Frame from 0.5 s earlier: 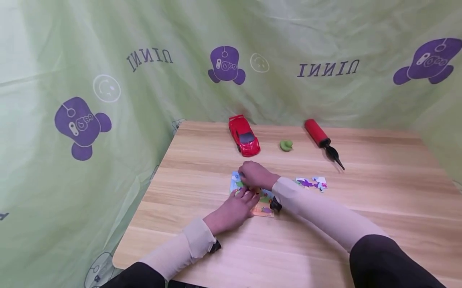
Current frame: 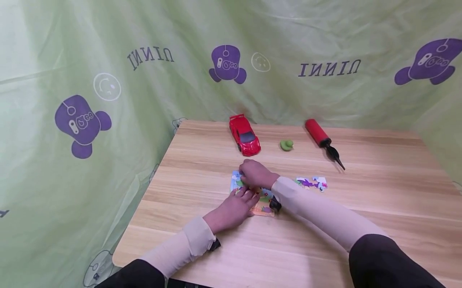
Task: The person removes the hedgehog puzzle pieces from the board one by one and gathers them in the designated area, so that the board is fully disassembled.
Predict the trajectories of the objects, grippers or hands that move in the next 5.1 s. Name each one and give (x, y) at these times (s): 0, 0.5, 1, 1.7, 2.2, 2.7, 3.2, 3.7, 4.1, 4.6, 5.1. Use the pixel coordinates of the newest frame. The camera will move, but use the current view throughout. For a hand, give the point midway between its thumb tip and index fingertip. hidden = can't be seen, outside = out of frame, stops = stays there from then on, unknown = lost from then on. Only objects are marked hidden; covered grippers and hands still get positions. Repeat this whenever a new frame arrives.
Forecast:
blue corner puzzle piece with green leaves: (238, 178) (240, 177) (280, 178) (286, 180) stops
edge puzzle piece with hedgehog nose and flower: (266, 197) (266, 197) (266, 197) (266, 197) (266, 197) (266, 197) (266, 197) (262, 196) (261, 195) (264, 194) (303, 197)
right hand: (242, 178) (242, 171) (281, 173) (278, 172) (262, 193) (261, 195) (259, 192) (259, 193) (259, 194) (267, 189) (304, 192)

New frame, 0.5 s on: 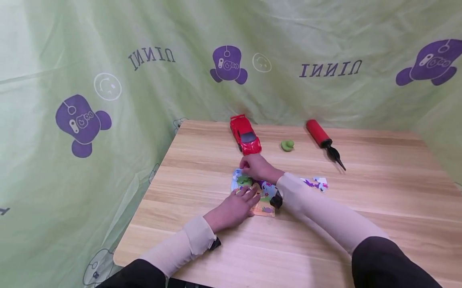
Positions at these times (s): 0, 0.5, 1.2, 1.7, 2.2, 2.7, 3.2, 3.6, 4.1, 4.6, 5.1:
blue corner puzzle piece with green leaves: (240, 177) (281, 178) (287, 180) stops
edge puzzle piece with hedgehog nose and flower: (266, 196) (266, 196) (266, 196) (266, 196) (266, 196) (266, 196) (262, 196) (261, 195) (265, 194) (303, 198) (328, 202)
right hand: (242, 172) (282, 174) (278, 172) (262, 193) (261, 195) (259, 192) (260, 194) (260, 194) (268, 189) (305, 192) (330, 198)

